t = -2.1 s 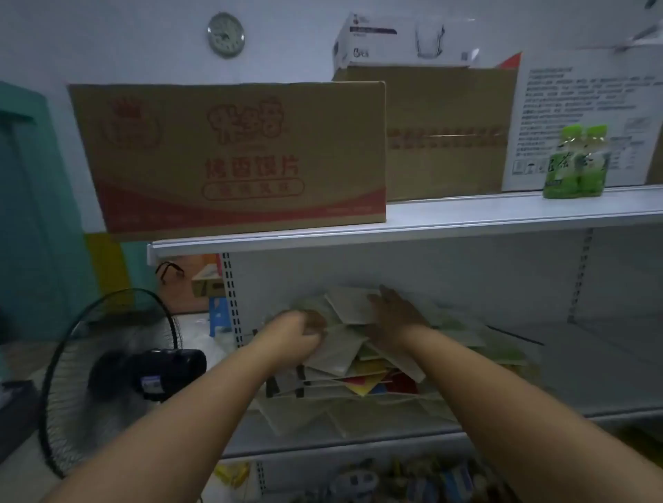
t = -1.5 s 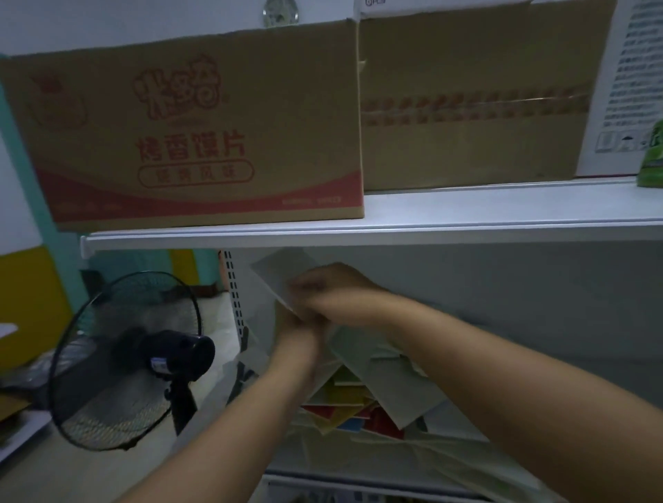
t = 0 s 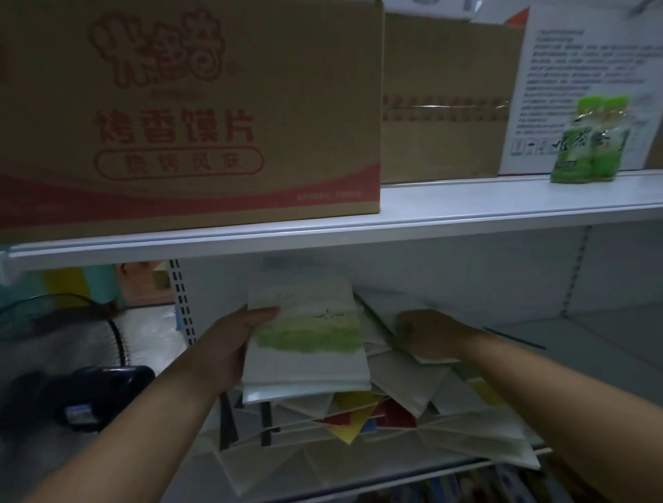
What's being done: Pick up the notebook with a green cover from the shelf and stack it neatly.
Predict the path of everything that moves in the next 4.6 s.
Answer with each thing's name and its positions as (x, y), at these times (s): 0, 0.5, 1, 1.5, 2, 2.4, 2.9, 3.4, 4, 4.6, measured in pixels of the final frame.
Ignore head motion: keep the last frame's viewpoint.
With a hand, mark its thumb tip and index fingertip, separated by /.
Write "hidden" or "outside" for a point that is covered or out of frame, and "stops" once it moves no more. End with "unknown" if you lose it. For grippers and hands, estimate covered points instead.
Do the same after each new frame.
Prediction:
stack of white notebooks with green meadow cover: (305, 332) (320, 329) (539, 366) outside outside outside outside outside outside outside
left hand: (282, 309)/(293, 304) (295, 302)/(300, 294) (509, 341)/(511, 344) outside outside outside outside outside outside outside
right hand: (386, 332)/(397, 335) (406, 287)/(412, 293) (561, 337)/(555, 321) outside outside outside outside outside outside outside

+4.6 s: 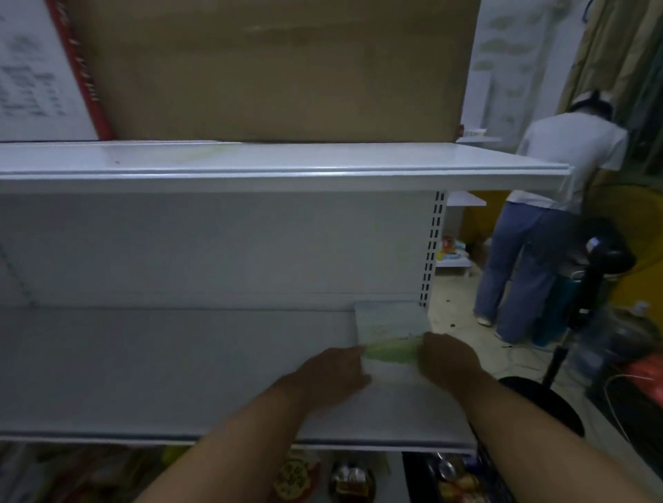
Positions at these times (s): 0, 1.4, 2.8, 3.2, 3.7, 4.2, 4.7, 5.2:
left hand: (372, 375)/(365, 346) outside outside outside outside outside outside outside
right hand: (423, 344)/(423, 344) outside outside outside outside outside outside outside

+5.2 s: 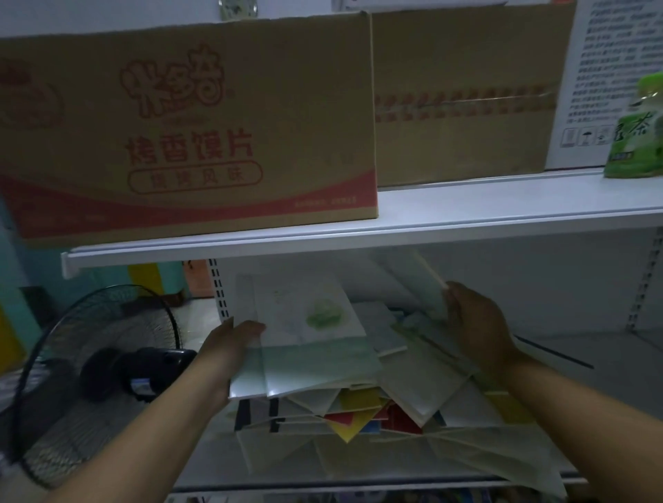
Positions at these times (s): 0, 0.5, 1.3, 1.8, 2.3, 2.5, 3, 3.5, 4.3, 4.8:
stack of pale blue and green meadow notebooks: (302, 332) (313, 359) outside outside outside outside outside outside outside outside
left hand: (264, 322)/(269, 319) (275, 343)/(289, 343) outside outside outside outside outside outside outside outside
right hand: (444, 286)/(439, 293) (388, 333)/(357, 336) outside outside outside outside outside outside outside outside

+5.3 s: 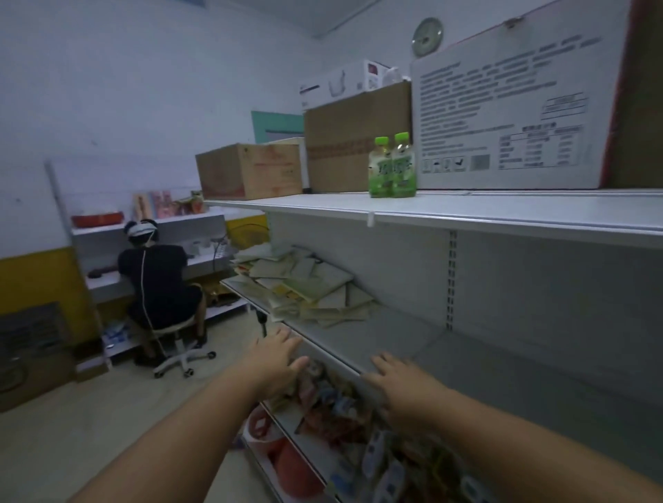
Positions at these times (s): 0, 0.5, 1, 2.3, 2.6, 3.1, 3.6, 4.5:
stack of white notebooks with red-roof house cover: hidden (254, 251) (254, 251) (237, 237) (237, 249) (227, 244) (230, 245) (241, 254)
left hand: (310, 353)/(303, 328) (244, 300)/(243, 287) (226, 266)/(231, 257) (217, 233)/(236, 237) (225, 248)/(241, 244) (217, 248)/(226, 238) (227, 241)/(235, 237) (237, 243)/(236, 246)
right hand: (374, 399)/(359, 363) (274, 327)/(264, 306) (234, 292)/(232, 276) (243, 239)/(234, 233) (231, 243)/(235, 239) (235, 259)/(252, 251) (214, 247)/(221, 247) (234, 254)/(236, 248)

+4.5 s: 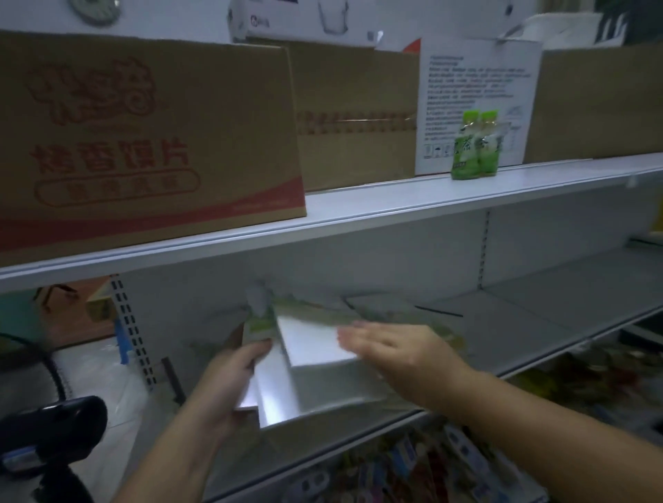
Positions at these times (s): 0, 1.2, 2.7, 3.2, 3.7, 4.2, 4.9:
stack of white notebooks with red-roof house cover: (316, 358) outside outside outside outside hidden hidden
left hand: (272, 345)/(286, 351) outside outside outside outside/(656, 236) (644, 258)/(613, 254) (629, 328)/(589, 321)
right hand: (368, 353)/(343, 341) outside outside outside outside (655, 234)/(635, 227) (606, 323)/(571, 312)

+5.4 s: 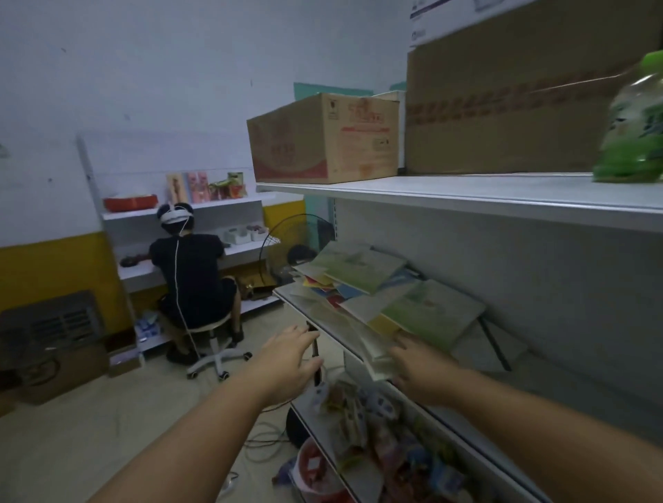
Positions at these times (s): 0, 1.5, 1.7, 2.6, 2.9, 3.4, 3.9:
stack of green forest-cover notebooks: (435, 311) (391, 270) (385, 278) (369, 265) (311, 248) (298, 257) (375, 292)
left hand: (325, 353)/(323, 323) (346, 248)/(359, 249) (349, 258)/(357, 250) (333, 246)/(345, 245) (283, 233)/(291, 231) (269, 239)/(277, 235) (320, 251)/(322, 250)
right hand: (388, 374)/(384, 351) (376, 255)/(385, 247) (372, 271)/(374, 259) (304, 257)/(321, 255) (337, 247)/(350, 248) (345, 251)/(354, 253) (355, 279)/(362, 272)

